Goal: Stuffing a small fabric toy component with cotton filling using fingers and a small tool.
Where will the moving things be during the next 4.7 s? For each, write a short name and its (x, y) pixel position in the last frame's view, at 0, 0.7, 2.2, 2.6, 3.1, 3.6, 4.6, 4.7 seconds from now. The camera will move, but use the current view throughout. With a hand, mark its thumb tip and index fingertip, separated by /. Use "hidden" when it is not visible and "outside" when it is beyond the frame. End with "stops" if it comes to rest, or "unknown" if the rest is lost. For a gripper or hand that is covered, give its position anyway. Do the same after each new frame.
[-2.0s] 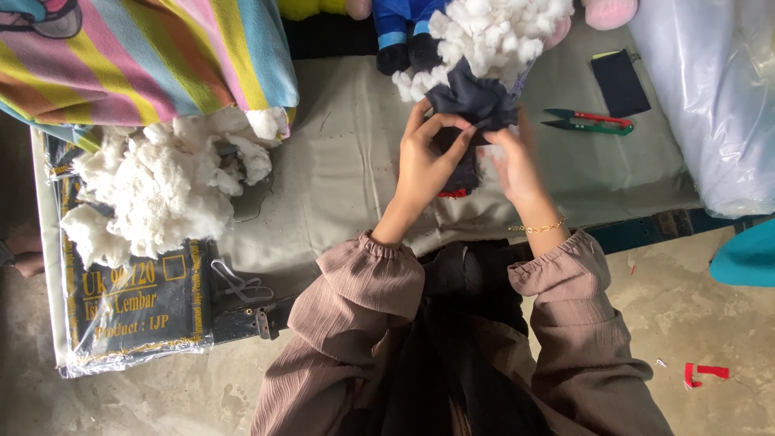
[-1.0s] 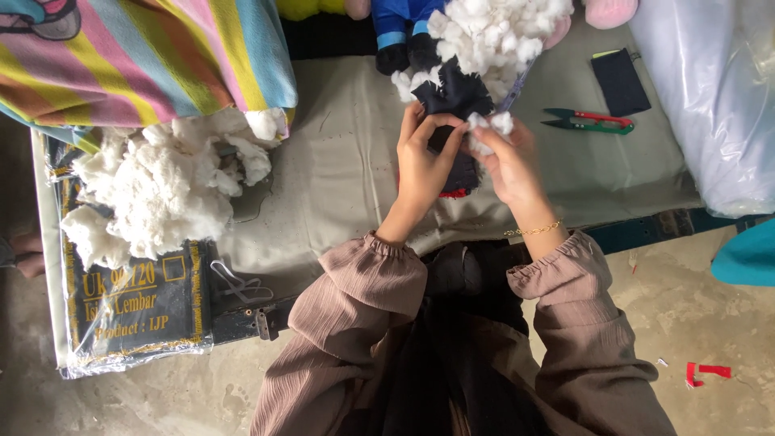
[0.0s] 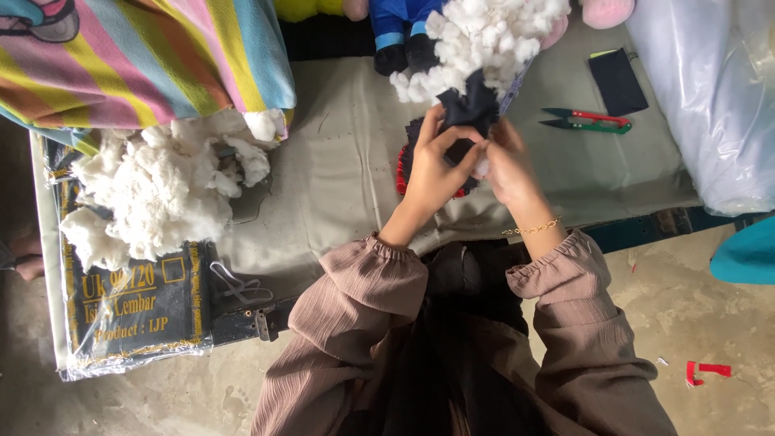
dark navy fabric toy piece: (469, 109) (465, 101) (457, 98) (460, 101) (465, 104) (483, 118) (484, 122) (462, 121)
left hand: (483, 144)/(479, 139) (477, 140)/(474, 136) (476, 135)/(474, 129) (479, 136)/(476, 131) (483, 147)/(483, 142) (474, 137)/(472, 118) (477, 138)/(443, 86) (470, 120)/(456, 109)
right hand: (478, 140)/(475, 125) (475, 135)/(482, 130) (477, 127)/(487, 124) (488, 124)/(497, 121) (485, 138)/(504, 118) (493, 124)/(505, 98) (494, 132)/(510, 120) (466, 145)/(482, 111)

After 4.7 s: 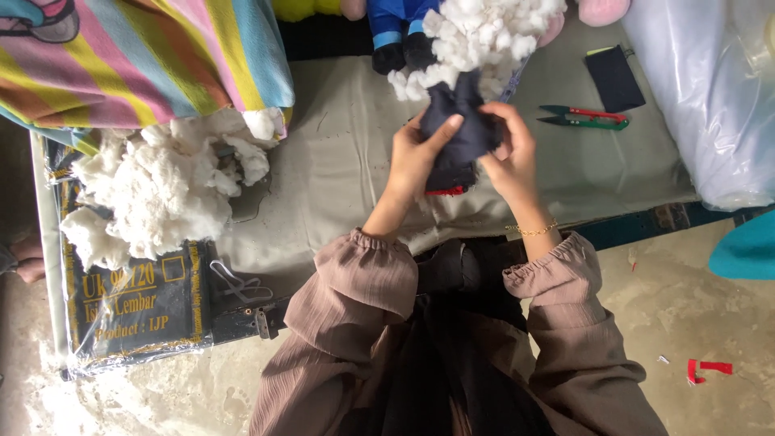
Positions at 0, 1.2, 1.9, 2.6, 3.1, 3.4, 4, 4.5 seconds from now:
dark navy fabric toy piece: (459, 119) (437, 112) (456, 94) (454, 100) (442, 88) (458, 100) (461, 92) (470, 102)
small purple-handled screwdriver: (512, 81) (509, 185) (478, 143) (482, 147) (481, 147) (483, 147) (488, 143) (484, 153)
left hand: (467, 118)/(453, 107) (443, 102)/(434, 111) (460, 93)/(452, 102) (461, 100)/(453, 109) (449, 87)/(442, 103) (466, 105)/(456, 117) (457, 96)/(458, 96) (471, 126)/(462, 92)
right hand: (463, 142)/(479, 109) (514, 194)/(508, 179) (486, 151)/(477, 139) (492, 153)/(483, 142) (493, 155)/(484, 143) (492, 154)/(484, 141) (496, 152)/(490, 139) (490, 155)/(482, 147)

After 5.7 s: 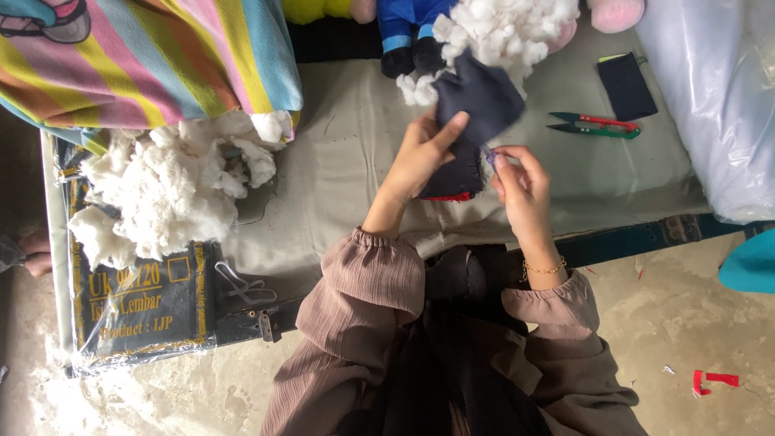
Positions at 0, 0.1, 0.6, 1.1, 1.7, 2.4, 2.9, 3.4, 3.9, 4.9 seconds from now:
dark navy fabric toy piece: (477, 101) (457, 88) (481, 105) (469, 105) (479, 111) (468, 121) (444, 109) (456, 129) (439, 119) (441, 125)
left hand: (464, 117)/(460, 111) (453, 103)/(446, 94) (470, 135)/(466, 111) (470, 113)/(463, 119) (487, 113)/(449, 100) (474, 111)/(463, 125) (455, 94)/(439, 98) (475, 123)/(461, 118) (463, 105)/(444, 102) (454, 97)/(445, 106)

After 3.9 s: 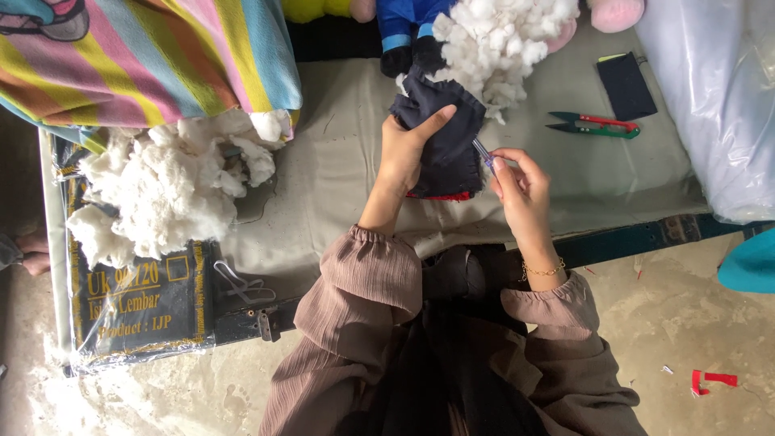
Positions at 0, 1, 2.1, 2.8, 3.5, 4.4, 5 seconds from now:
dark navy fabric toy piece: (440, 117) (441, 124) (448, 117) (435, 105) (478, 100) (495, 111) (491, 109)
small purple-handled screwdriver: (488, 159) (491, 155) (484, 159) (491, 155) (505, 151) (502, 159) (497, 159)
left hand: (463, 104)/(444, 101) (455, 96)/(446, 105) (466, 104)/(456, 107) (443, 91)/(438, 106) (469, 110)/(468, 109) (477, 142)/(474, 126) (483, 134)/(480, 108)
right hand: (499, 160)/(490, 155) (501, 159)/(492, 153) (493, 161)/(484, 155) (500, 158)/(492, 153) (513, 153)/(505, 144) (509, 156)/(501, 152) (505, 157)/(498, 151)

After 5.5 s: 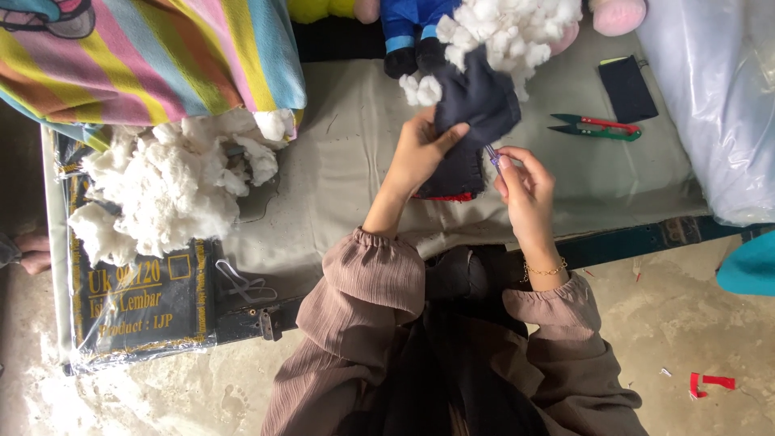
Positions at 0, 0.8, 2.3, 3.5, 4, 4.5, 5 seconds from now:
dark navy fabric toy piece: (476, 99) (457, 92) (471, 121) (408, 95) (404, 90) (428, 101) (435, 105)
small purple-handled screwdriver: (494, 157) (493, 156) (499, 158) (478, 157) (446, 172) stops
small white cotton tuft: hidden hidden hidden hidden (482, 106) (502, 107) (483, 118)
left hand: (472, 123)/(469, 116) (458, 104)/(449, 99) (481, 115)/(469, 121) (388, 82)/(407, 76) (400, 82)/(399, 78) (426, 87)/(424, 103) (434, 90)/(433, 109)
right hand: (503, 158)/(496, 152) (502, 158)/(494, 153) (507, 157)/(499, 151) (480, 169)/(475, 152) (499, 119)/(496, 101) (527, 99)/(518, 83) (506, 119)/(501, 104)

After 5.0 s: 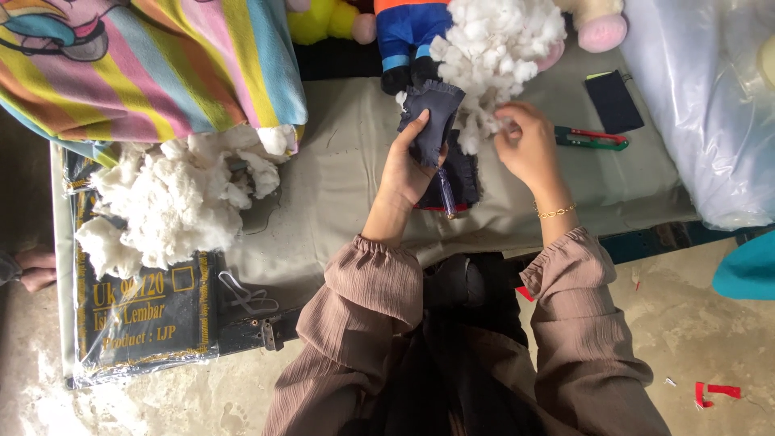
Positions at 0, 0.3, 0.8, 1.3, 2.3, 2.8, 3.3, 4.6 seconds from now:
small white cotton tuft: hidden (504, 112) (523, 120) (514, 122) (523, 133) (523, 128) (516, 139) (526, 135)
right hand: (500, 131)/(495, 117) (506, 124)/(516, 119) (517, 120)/(518, 107) (521, 138)/(510, 95) (515, 133)/(511, 130) (506, 127)/(508, 125) (514, 145)/(497, 128) (553, 124)/(534, 88)

